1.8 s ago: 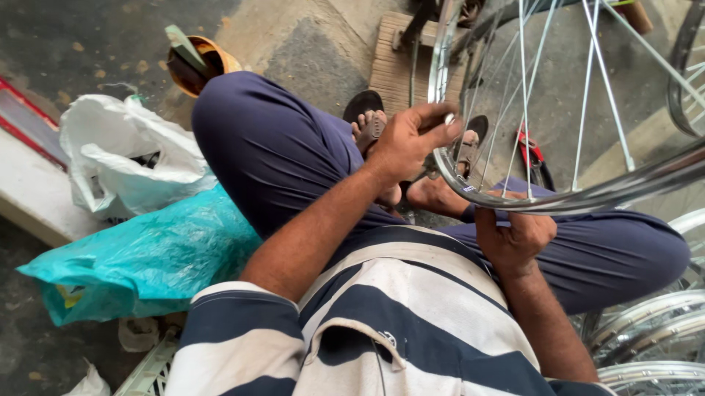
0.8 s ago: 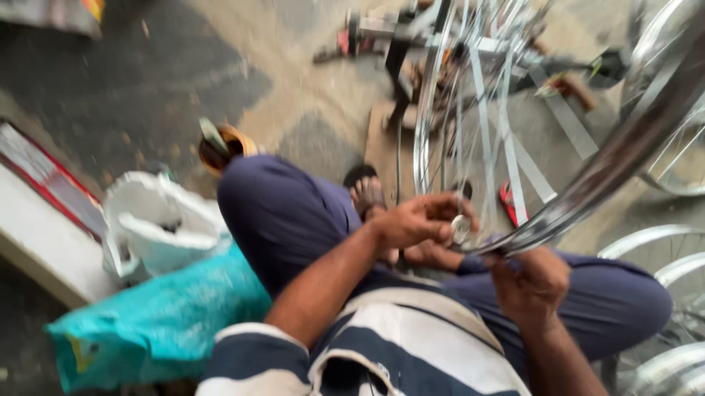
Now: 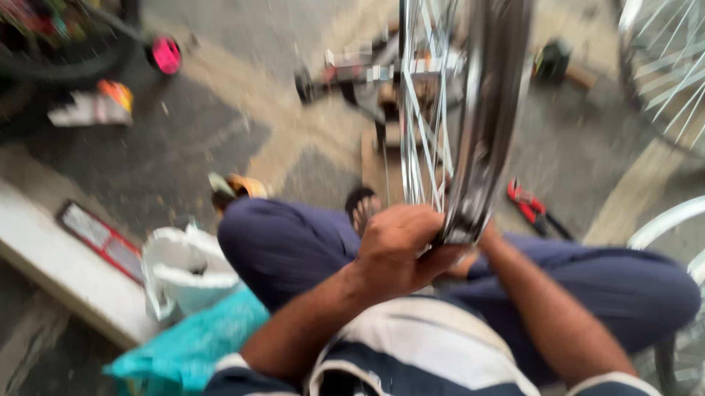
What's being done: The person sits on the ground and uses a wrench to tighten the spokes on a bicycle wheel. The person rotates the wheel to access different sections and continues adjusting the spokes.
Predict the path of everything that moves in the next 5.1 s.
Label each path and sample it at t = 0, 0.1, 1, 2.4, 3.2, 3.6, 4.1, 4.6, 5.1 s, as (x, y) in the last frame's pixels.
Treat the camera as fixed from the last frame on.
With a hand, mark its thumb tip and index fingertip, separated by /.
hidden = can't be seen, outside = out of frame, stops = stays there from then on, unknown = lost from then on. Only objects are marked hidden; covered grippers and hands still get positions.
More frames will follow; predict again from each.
chrome spoked bicycle wheel: (457, 77) (464, 98) (477, 157) (500, 125) (483, 113) (483, 113) (500, 114) (485, 127) (491, 125)
small round metal spoke wrench: hidden hidden hidden (443, 199) (468, 223) (461, 216) (468, 213) (464, 222) (447, 196)
left hand: (456, 253)/(441, 238) (449, 257)/(436, 244) (428, 272)/(422, 259) (457, 201)/(443, 189) (461, 229)/(471, 223) (470, 231)/(476, 213) (486, 218)/(460, 196) (464, 225)/(479, 224) (440, 194)/(453, 182)
right hand: (475, 186)/(447, 182) (474, 179)/(453, 176) (470, 195)/(469, 190) (450, 219)/(452, 195) (482, 248)/(484, 242) (475, 244)/(479, 238) (466, 236)/(467, 234) (474, 246)/(481, 242) (487, 247)/(487, 244)

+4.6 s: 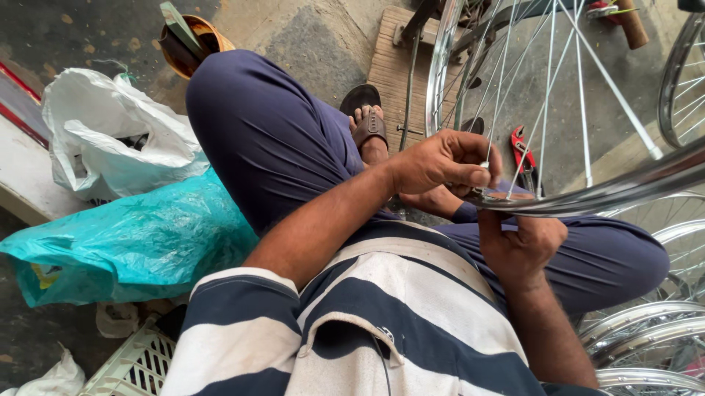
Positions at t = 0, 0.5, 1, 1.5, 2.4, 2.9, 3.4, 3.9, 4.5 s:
small round metal spoke wrench: (484, 168) (464, 131) (464, 154) (469, 160) (475, 172) (462, 115) (461, 153) stops
left hand: (487, 173)/(496, 174) (461, 127)/(473, 115) (469, 172)/(461, 145) (477, 165)/(464, 149) (474, 184)/(488, 160) (461, 128)/(474, 114) (453, 159)/(472, 141) (481, 172)/(457, 139) (455, 141)/(452, 122)
right hand: (481, 196)/(492, 194) (488, 199)/(494, 197) (488, 200)/(496, 198) (457, 193)/(465, 189) (468, 199)/(475, 194) (479, 195)/(485, 194) (485, 196)/(498, 194) (465, 193)/(473, 189) (464, 168)/(458, 146)

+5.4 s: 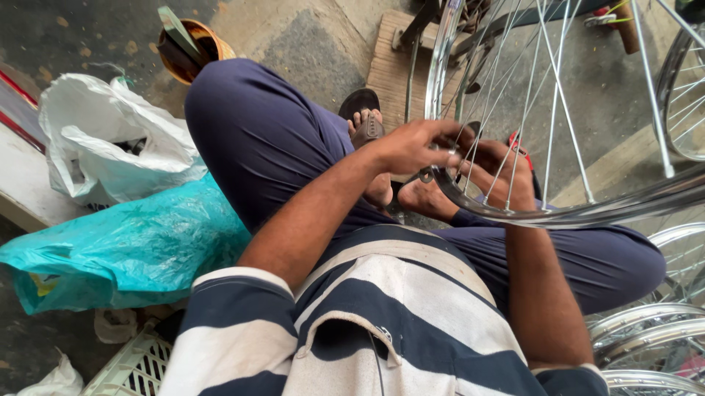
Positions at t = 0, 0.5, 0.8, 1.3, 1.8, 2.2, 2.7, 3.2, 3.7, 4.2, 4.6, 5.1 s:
chrome spoked bicycle wheel: (562, 55) (575, 1) outside outside outside (610, 40) (531, 99) (529, 101) (538, 91) (540, 75) (538, 73) (549, 67)
small round metal spoke wrench: (453, 160) (451, 168) (451, 173) (469, 176) (471, 159) (472, 148) (473, 137) (460, 147) (459, 142) (449, 136) (445, 137) (455, 140)
left hand: (458, 163)/(471, 138) (455, 163)/(442, 138) (453, 172)/(464, 163) (456, 174)/(482, 156) (418, 163)/(425, 138) (508, 215)/(508, 182) (416, 196)/(418, 180) (417, 194)/(420, 180) (425, 204)/(428, 191) (458, 116)/(458, 108) (458, 117)/(458, 112) (451, 151)/(451, 132)
right hand: (463, 165)/(469, 147) (449, 204)/(449, 188) (461, 205)/(468, 195) (483, 209)/(489, 196) (428, 166)/(425, 141) (432, 140)/(437, 124) (473, 133)/(476, 118) (465, 144)/(460, 133) (465, 142)/(463, 130) (448, 143)/(448, 127) (440, 141)/(443, 129) (450, 170)/(450, 153)

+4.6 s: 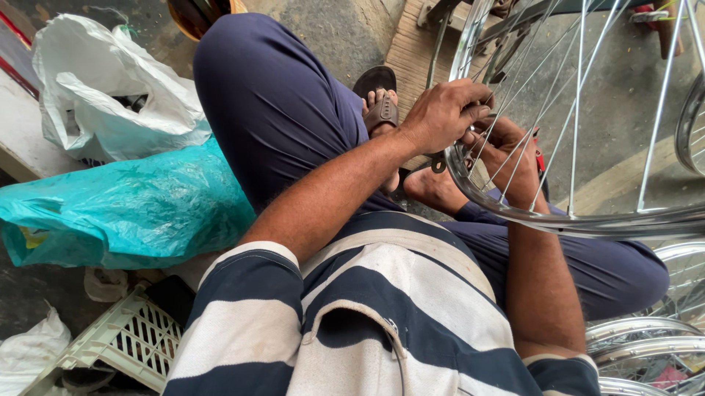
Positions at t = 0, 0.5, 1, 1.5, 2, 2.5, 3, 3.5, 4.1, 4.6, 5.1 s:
chrome spoked bicycle wheel: (584, 72) (596, 67) (609, 40) (627, 49) (614, 51) (616, 57) (612, 60) (615, 57) (609, 65) (614, 63) (623, 49)
small round metal spoke wrench: (470, 130) (480, 134) (484, 152) (506, 159) (514, 162) (507, 166) (499, 173) (497, 169) (486, 137) (480, 138) (486, 153)
left hand: (487, 110)/(488, 104) (474, 146)/(476, 126) (491, 150)/(481, 127) (511, 167)/(513, 134) (514, 163)/(516, 145) (518, 147)/(511, 132) (511, 158)/(510, 152) (519, 144)/(501, 134) (498, 113)/(495, 107) (490, 143)/(490, 133) (501, 158)/(490, 136)
right hand: (464, 134)/(469, 122) (470, 166)/(472, 147) (471, 185)/(469, 175) (490, 182)/(499, 181) (501, 193)/(508, 183) (508, 167)/(506, 147) (516, 173)/(516, 158) (501, 178)/(505, 151) (491, 144)/(498, 125) (488, 158)/(494, 145) (477, 187)/(485, 181)

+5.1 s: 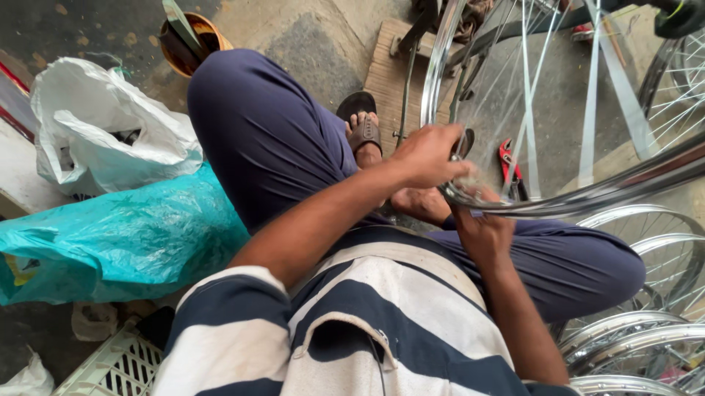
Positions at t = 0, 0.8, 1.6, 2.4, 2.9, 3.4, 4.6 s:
chrome spoked bicycle wheel: (562, 61) (550, 69) (553, 74) (549, 80) (543, 77) (552, 82) outside
small round metal spoke wrench: (456, 162) (450, 149) hidden (474, 181) (443, 128) (453, 159) hidden
left hand: (470, 165)/(458, 146) (456, 158)/(462, 140) (472, 166)/(458, 145) (472, 187)/(490, 176) (452, 141)/(455, 129) (456, 171)/(453, 152) (459, 139)/(469, 109)
right hand: (450, 193)/(457, 187) (483, 198)/(498, 198) (451, 190)/(457, 184) (473, 204)/(485, 203) (472, 200)/(486, 200) (471, 201)/(487, 201) (521, 206)/(525, 206)

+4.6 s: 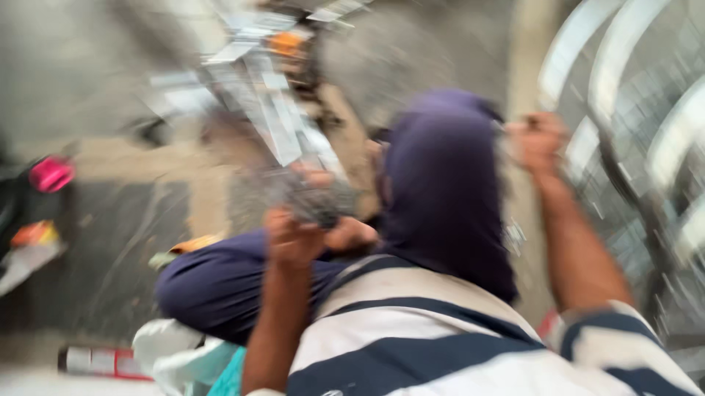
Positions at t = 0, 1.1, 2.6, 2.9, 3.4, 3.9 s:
chrome spoked bicycle wheel: (242, 93) (217, 98) (249, 74) (245, 76) (246, 81) (249, 81)
small round metal spoke wrench: hidden (302, 215) (325, 186) stops
steel open-end spanner: hidden hidden (326, 227) (298, 219) (294, 225) (303, 227)
left hand: (303, 210)/(308, 176) (287, 220)/(304, 182) (307, 190)/(324, 167) (305, 192)/(322, 169) (303, 194)/(320, 169) (307, 190)/(322, 169)
right hand: (519, 124)/(523, 120) (486, 114)/(496, 106) (362, 213)/(358, 187) (367, 210)/(357, 188) (355, 217)/(347, 200) (362, 216)/(355, 205)

